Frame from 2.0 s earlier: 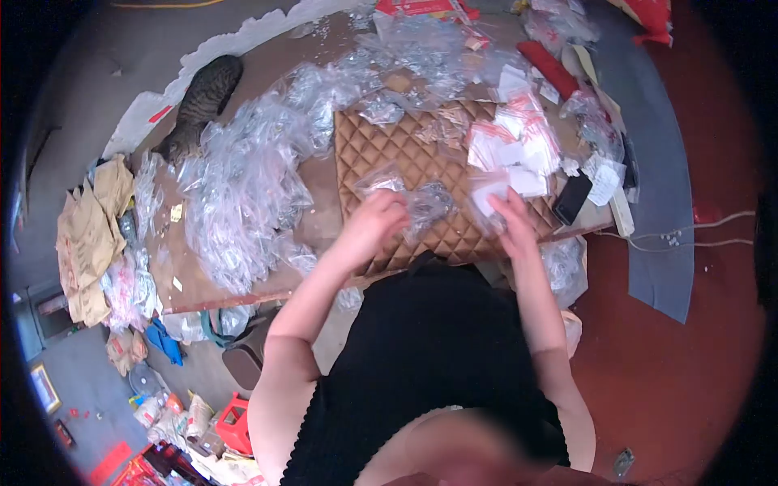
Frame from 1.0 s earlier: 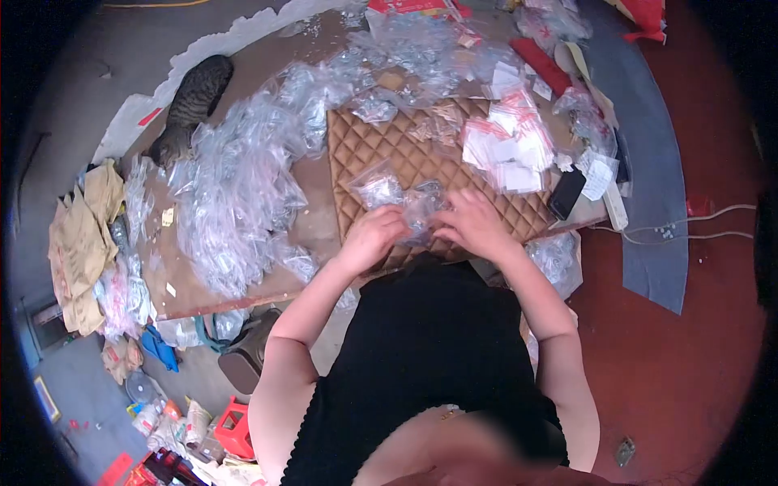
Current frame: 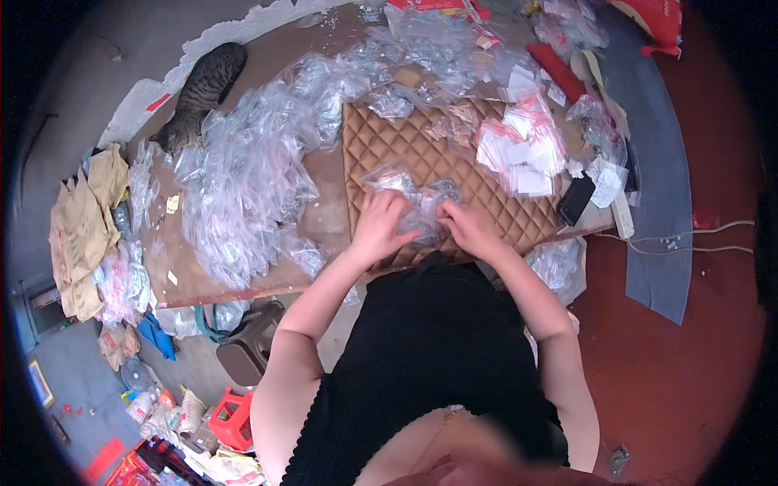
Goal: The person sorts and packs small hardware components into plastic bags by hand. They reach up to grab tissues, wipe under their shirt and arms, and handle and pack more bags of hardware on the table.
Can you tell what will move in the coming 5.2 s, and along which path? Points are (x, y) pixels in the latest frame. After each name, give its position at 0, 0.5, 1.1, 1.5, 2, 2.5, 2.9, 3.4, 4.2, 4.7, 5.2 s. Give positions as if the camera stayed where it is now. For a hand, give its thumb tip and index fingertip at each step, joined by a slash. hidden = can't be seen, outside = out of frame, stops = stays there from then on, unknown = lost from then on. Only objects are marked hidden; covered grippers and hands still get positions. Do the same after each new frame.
small clear bag of hardware: (422, 227) (423, 228) (421, 232) (393, 221) stops
white tissue pack: hidden hidden hidden hidden hidden hidden hidden hidden (309, 159) (413, 157) (436, 145)
white tissue sheets: hidden hidden hidden hidden hidden hidden hidden hidden hidden (555, 79) (483, 131)
left hand: (414, 229)/(410, 216) (415, 218)/(414, 210) (414, 218)/(413, 218) (392, 205)/(391, 199) (417, 260)/(417, 252) (364, 261)/(362, 252) (355, 222)/(357, 215) (333, 188)/(338, 183) (264, 195)/(308, 147) (404, 180)/(396, 147) (441, 166)/(416, 134)
right hand: (444, 222)/(444, 215) (450, 222)/(451, 215) (435, 225)/(434, 219) (483, 225)/(481, 221) (569, 142)/(564, 124) unknown

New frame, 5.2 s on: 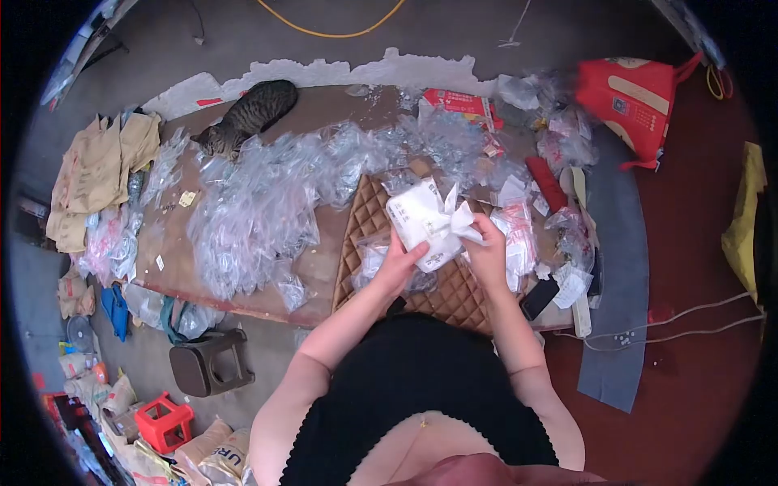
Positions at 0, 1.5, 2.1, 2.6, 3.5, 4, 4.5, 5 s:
white tissue pack: (424, 225) (431, 228) (408, 217) (392, 209) stops
white tissue sheets: (461, 221) (486, 198) (471, 234) (270, 313) (334, 457) (473, 427) (483, 284) (509, 281)
left hand: (424, 241)/(412, 214) (419, 202)/(439, 208) (368, 206)/(363, 195) (337, 247)/(332, 238) (351, 254)/(349, 243) (393, 312)/(398, 305) (392, 333)/(401, 321) (404, 401)/(407, 419)
right hand: (456, 233)/(458, 217) (474, 203)/(469, 186) (517, 382)/(509, 343) (557, 443)/(540, 394) (462, 459)/(378, 451) (496, 364)/(486, 299) (508, 301)/(509, 281) (521, 306)/(539, 267)

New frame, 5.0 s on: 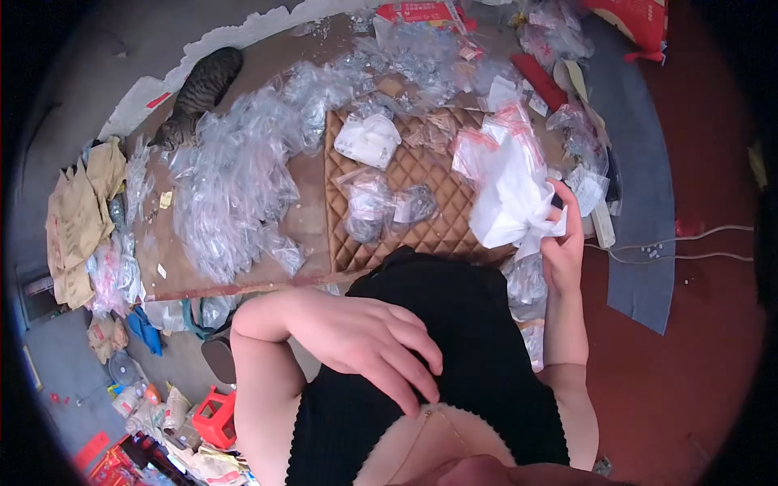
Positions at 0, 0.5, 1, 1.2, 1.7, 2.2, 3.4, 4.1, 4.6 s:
white tissue sheets: (515, 200) (505, 260) (415, 379) (433, 358) (450, 368) hidden (383, 418) hidden hidden
left hand: (397, 390)/(408, 406) (381, 246)/(386, 248) (406, 241)/(407, 239) (416, 254)/(420, 250) (437, 269)/(441, 263) (442, 274)/(445, 270) (367, 278)/(367, 274) (432, 277)/(436, 274) (386, 269)/(379, 262)
right hand: (536, 231)/(551, 179) (530, 313)/(521, 248) (453, 377)/(460, 375) (452, 341)/(459, 337) (479, 352)/(484, 347) (460, 360)/(460, 349) (414, 410)/(401, 402) (434, 358)/(409, 353) (425, 331)/(394, 321)

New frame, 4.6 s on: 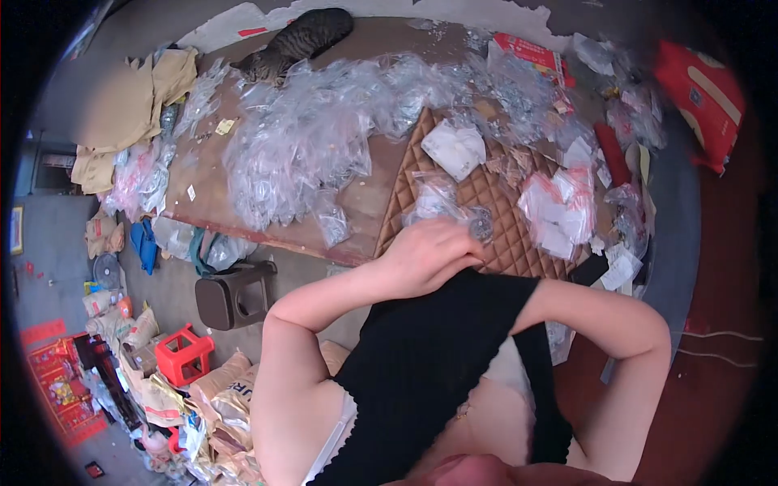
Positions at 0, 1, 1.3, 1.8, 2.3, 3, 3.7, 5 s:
left hand: (474, 265)/(472, 257) (454, 266)/(453, 259) (446, 263)/(442, 259) (400, 259)/(403, 252) (418, 258)/(418, 253) (418, 260)/(416, 254) (421, 265)/(416, 262) (491, 189)/(495, 175)
right hand: (476, 337)/(449, 320) (479, 327)/(468, 323) (456, 312)/(436, 299) (429, 322)/(416, 312) (453, 343)/(431, 333) (445, 324)/(439, 312) (494, 336)/(486, 315) (526, 193)/(518, 172)

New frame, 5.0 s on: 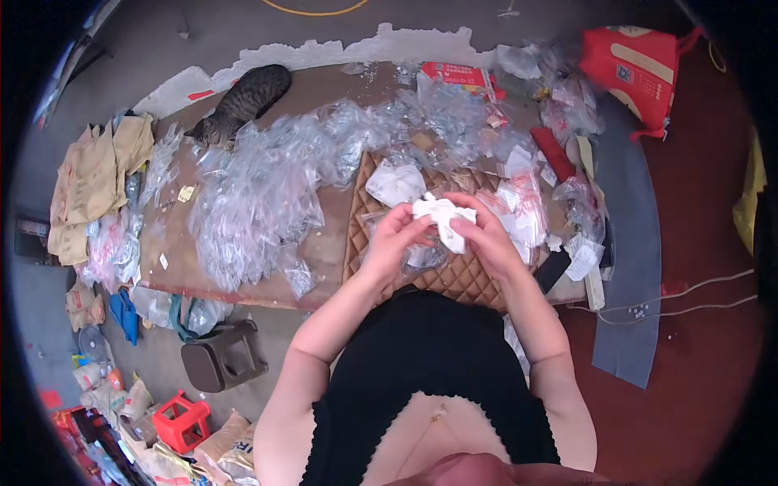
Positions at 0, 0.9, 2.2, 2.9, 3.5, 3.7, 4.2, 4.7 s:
white tissue sheets: (444, 219) (432, 241) (491, 268) (467, 262) (467, 270) (470, 273) (466, 272) (463, 268)
left hand: (425, 220)/(428, 206) (414, 252)/(415, 243) (395, 286)/(392, 283) (341, 317)/(342, 305) (319, 341)/(320, 333) (322, 369)/(326, 363) (321, 369)/(325, 363) (307, 344)/(312, 336)
right hand: (456, 217)/(446, 200) (444, 241)/(439, 225) (491, 273)/(493, 260) (469, 266)/(472, 256) (469, 274)/(471, 262) (472, 277)/(473, 266) (469, 277)/(470, 265) (465, 271)/(468, 260)

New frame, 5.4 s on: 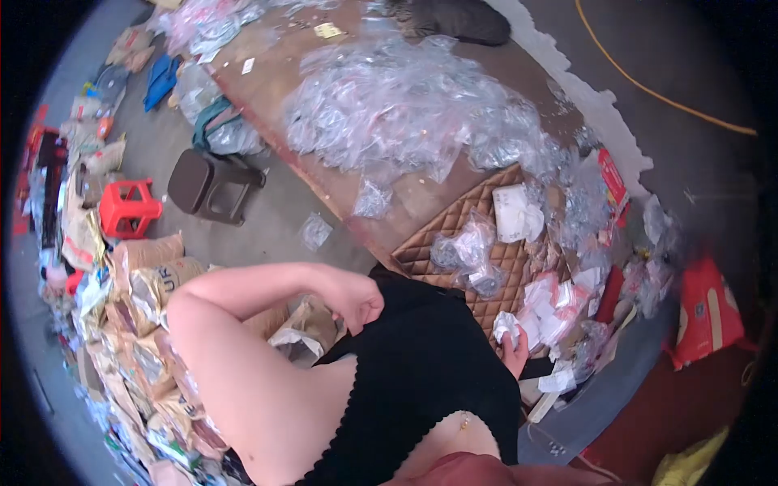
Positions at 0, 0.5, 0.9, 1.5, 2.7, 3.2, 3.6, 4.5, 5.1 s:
white tissue sheets: (507, 327) (514, 331) (507, 336) (341, 371) (581, 304) (569, 421) outside (572, 384) (530, 291)
left hand: (356, 335)/(364, 330) (365, 343)/(364, 336) (367, 331)/(367, 318) (554, 48)/(546, 41) (577, 305)/(584, 296) outside outside (558, 378)/(566, 379) (523, 288)/(530, 285)
right hand: (505, 334)/(513, 324) (513, 338)/(518, 329) (506, 343)/(514, 333) (322, 371)/(303, 356) (619, 308)/(636, 290) (690, 381)/(692, 364) (693, 387)/(694, 374) (652, 404)/(656, 396) (525, 320)/(538, 303)

